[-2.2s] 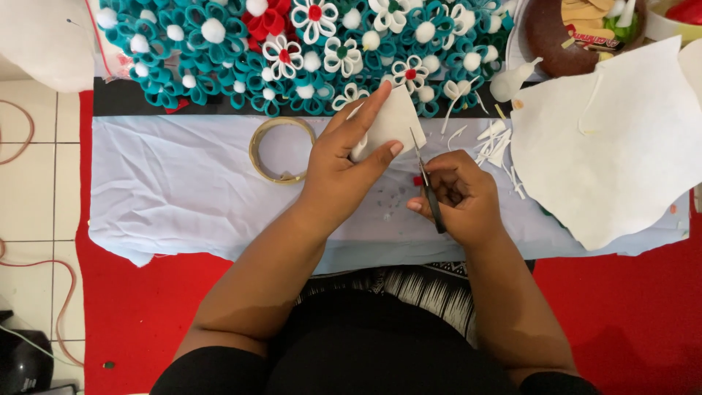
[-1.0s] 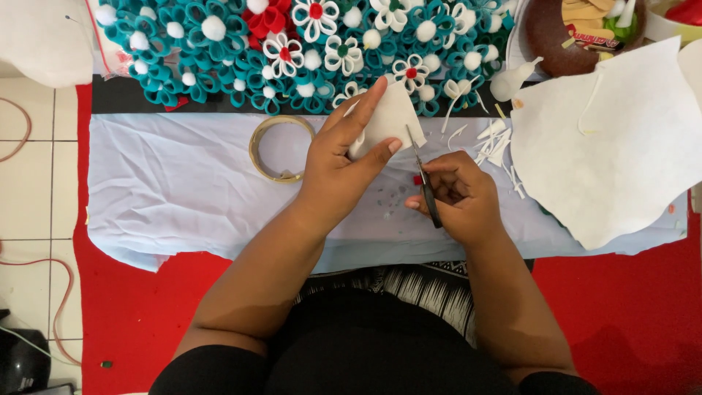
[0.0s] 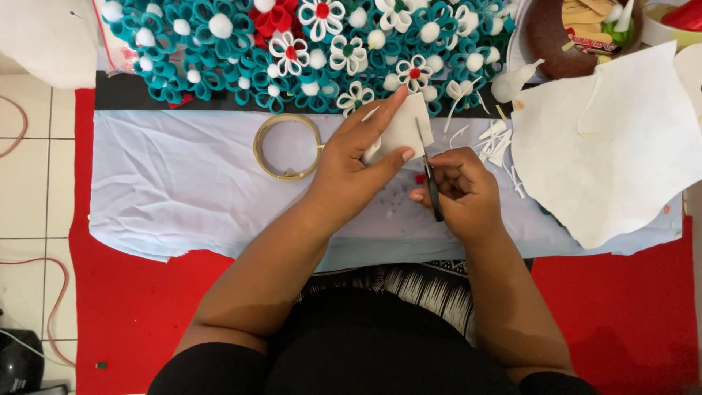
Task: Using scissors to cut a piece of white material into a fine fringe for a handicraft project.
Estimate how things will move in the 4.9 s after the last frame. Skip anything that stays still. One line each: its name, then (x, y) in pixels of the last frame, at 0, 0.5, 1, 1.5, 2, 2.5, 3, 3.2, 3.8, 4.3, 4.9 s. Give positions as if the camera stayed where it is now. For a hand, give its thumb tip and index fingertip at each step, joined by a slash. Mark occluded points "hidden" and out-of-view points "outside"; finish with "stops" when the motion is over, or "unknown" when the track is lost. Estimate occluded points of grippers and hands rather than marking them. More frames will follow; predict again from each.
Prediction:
black-handled scissors: (429, 172) (432, 173) (431, 172) (433, 175) (431, 169) (423, 173) (481, 157) (477, 152) (482, 149) (418, 180) (478, 162)
small folded white felt piece: (401, 129) (409, 138) (408, 140) (409, 145) (407, 143) (374, 116) (416, 173) (411, 160) (378, 120) (377, 117) (403, 141)
left hand: (408, 151)/(400, 90) (415, 160)/(409, 98) (415, 161)/(411, 98) (415, 166)/(416, 104) (413, 166)/(417, 103) (380, 128)/(385, 107) (399, 175)/(439, 146) (394, 168)/(430, 133) (383, 130)/(391, 106) (380, 131)/(369, 85) (396, 142)/(390, 84)
right hand: (415, 187)/(432, 162) (413, 187)/(434, 160) (412, 185)/(432, 158) (416, 184)/(434, 158) (411, 179)/(432, 156) (403, 189)/(426, 161) (434, 170)/(478, 138) (434, 164)/(475, 137) (442, 150)/(489, 125) (388, 206)/(408, 172) (434, 170)/(465, 144)

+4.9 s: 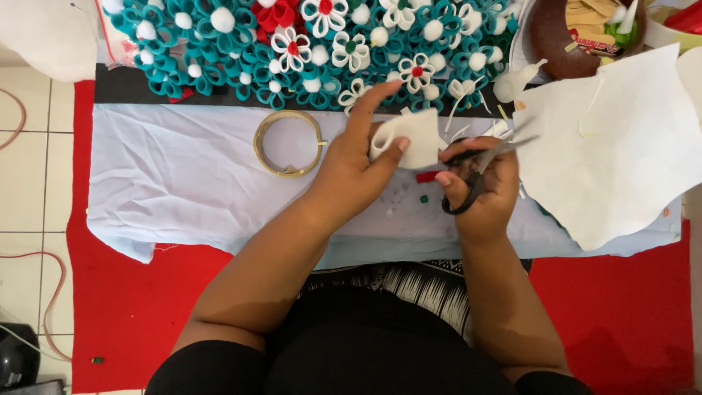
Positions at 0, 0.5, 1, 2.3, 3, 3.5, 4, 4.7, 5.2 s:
black-handled scissors: (483, 162) (486, 158) (486, 157) (466, 169) (435, 186) (435, 183) (437, 180) (439, 172) (443, 169)
small folded white felt piece: (408, 139) (427, 162) (429, 165) (403, 129) (407, 121) (409, 122) (413, 124) (416, 129) (418, 135)
left hand: (401, 140)/(396, 82) (417, 152)/(427, 103) (403, 142)/(436, 141) (404, 139)/(409, 118) (405, 140)/(399, 95) (407, 144)/(401, 97) (410, 147)/(404, 101) (412, 150)/(410, 102) (419, 157)/(420, 107)
right hand: (438, 169)/(470, 143) (445, 160)/(475, 152) (446, 159)/(475, 149) (430, 176)/(449, 155) (406, 200)/(422, 179) (408, 192)/(423, 178) (408, 186)/(424, 171) (413, 180)/(427, 169) (413, 176)/(429, 165)

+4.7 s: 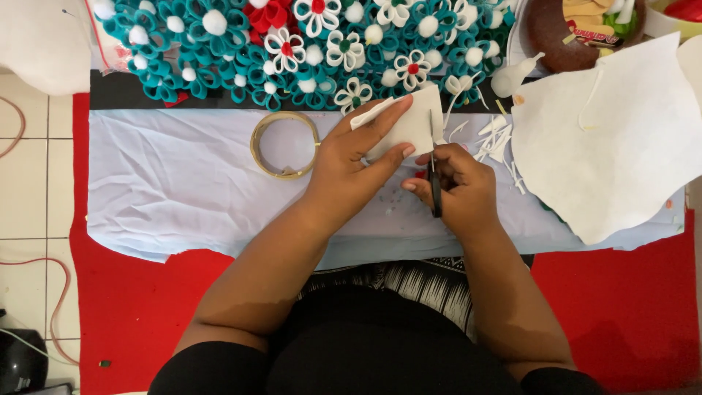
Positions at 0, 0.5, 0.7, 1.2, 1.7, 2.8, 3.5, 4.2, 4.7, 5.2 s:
black-handled scissors: (434, 168) (439, 164) (436, 163) (440, 163) (449, 175) (429, 191) (441, 187) (418, 176) stops
small folded white felt piece: (408, 125) (411, 131) (411, 129) (410, 136) (397, 122) (379, 110) stops
left hand: (406, 146)/(402, 98) (413, 153)/(412, 103) (412, 151)/(408, 99) (413, 157)/(416, 105) (400, 140)/(400, 91) (387, 126)/(381, 83) (389, 130)/(382, 85) (391, 132)/(371, 81) stops
right hand: (409, 177)/(423, 165) (408, 172)/(424, 160) (408, 173)/(424, 161) (406, 169)/(423, 155) (418, 175)/(439, 146) (410, 232)/(426, 170) (418, 213)/(433, 164) (413, 197)/(420, 166) stops

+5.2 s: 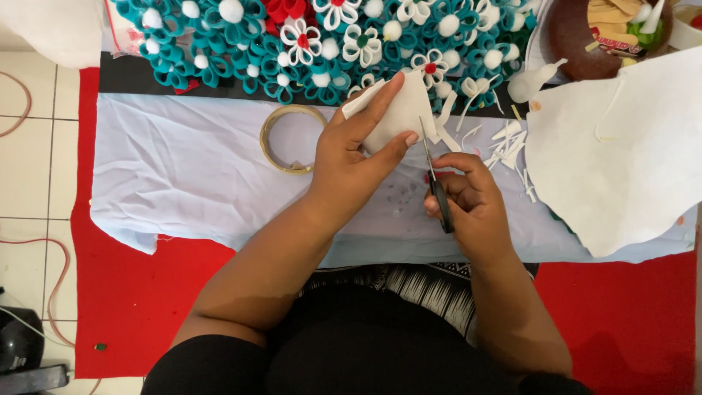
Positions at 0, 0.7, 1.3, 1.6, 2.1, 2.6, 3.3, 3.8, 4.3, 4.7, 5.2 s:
black-handled scissors: (433, 178) (434, 175) (436, 166) (434, 161) (439, 159) (446, 161) (504, 158) (500, 142) (460, 176) (428, 188) (428, 186)
small folded white felt piece: (398, 113) (402, 114) (406, 124) (406, 125) (408, 128) (406, 125) (419, 160) (403, 138) (401, 111) (395, 104) (401, 110)
left hand: (410, 136)/(396, 81) (417, 140)/(403, 82) (423, 148)/(415, 88) (424, 149)/(417, 89) (427, 151)/(424, 94) (412, 141)/(417, 86) (403, 162)/(438, 129) (385, 142)/(404, 112) (398, 123)/(410, 93) (402, 130)/(390, 83) (412, 135)/(399, 84)
right hand: (429, 197)/(435, 168) (426, 195)/(437, 166) (429, 188)/(440, 158) (429, 184)/(439, 155) (430, 178)/(441, 150) (431, 178)/(447, 151) (454, 166)/(508, 139) (462, 141)/(511, 119) (435, 180)/(458, 150) (405, 204)/(424, 182) (405, 208)/(421, 181)

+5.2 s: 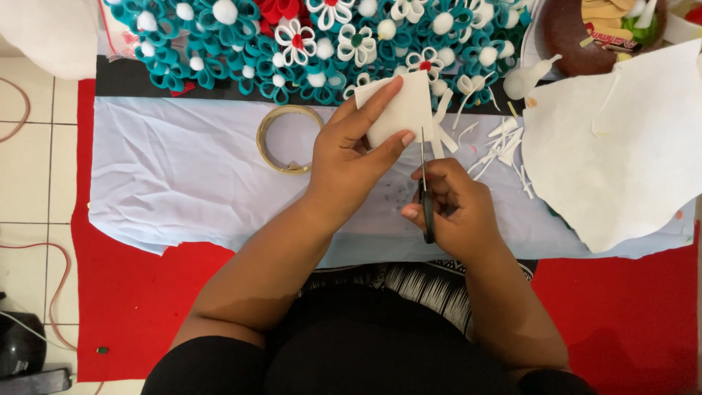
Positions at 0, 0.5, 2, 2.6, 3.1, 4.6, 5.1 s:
black-handled scissors: (424, 185) (424, 181) (429, 164) (434, 160) (433, 157) (420, 179) (419, 181)
small folded white felt piece: (396, 111) (400, 114) (406, 122) (410, 127) (410, 126) (392, 114) (394, 115)
left hand: (407, 135)/(394, 85) (410, 139)/(397, 88) (416, 146)/(410, 91) (423, 153)/(415, 93) (421, 152)/(416, 94) (393, 130)/(389, 96) (398, 123)/(397, 103)
right hand: (403, 209)/(417, 181) (402, 202)/(419, 178) (410, 185)/(423, 166) (409, 175)/(448, 112) (410, 176)/(447, 115) (399, 194)/(411, 175) (400, 196)/(412, 177)

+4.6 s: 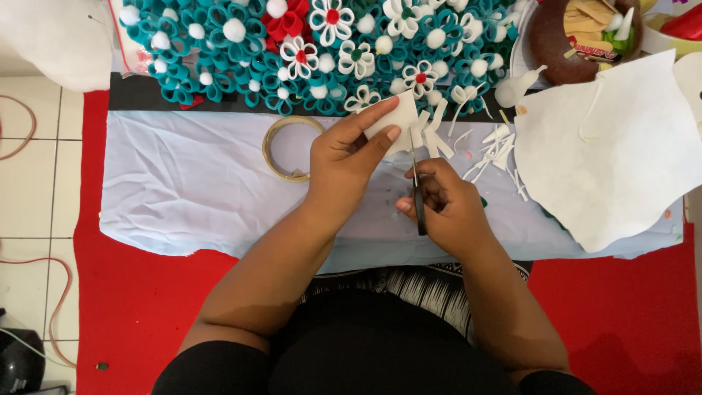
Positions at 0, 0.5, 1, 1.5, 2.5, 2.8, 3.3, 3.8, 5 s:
black-handled scissors: (417, 183) (416, 185) (420, 182) (420, 182) (422, 174) (425, 171) (424, 164) (430, 164) (478, 144)
small folded white felt piece: (389, 122) (391, 123) (394, 120) (395, 119) (400, 124) (404, 128) (402, 129) (408, 137) (427, 161)
left hand: (391, 137)/(386, 105) (395, 129)/(393, 111) (396, 141)/(386, 95) (397, 141)/(385, 96) (402, 150)/(391, 99) (405, 151)/(396, 100) (406, 152)/(398, 101) (413, 158)/(411, 109) (419, 170)/(435, 149)
right hand: (397, 198)/(409, 179) (398, 200)/(409, 181) (404, 197)/(414, 177) (404, 197)/(412, 179) (404, 191)/(414, 175) (405, 190)/(416, 170) (406, 184)/(422, 164) (408, 181)/(426, 161) (437, 157)/(478, 137)

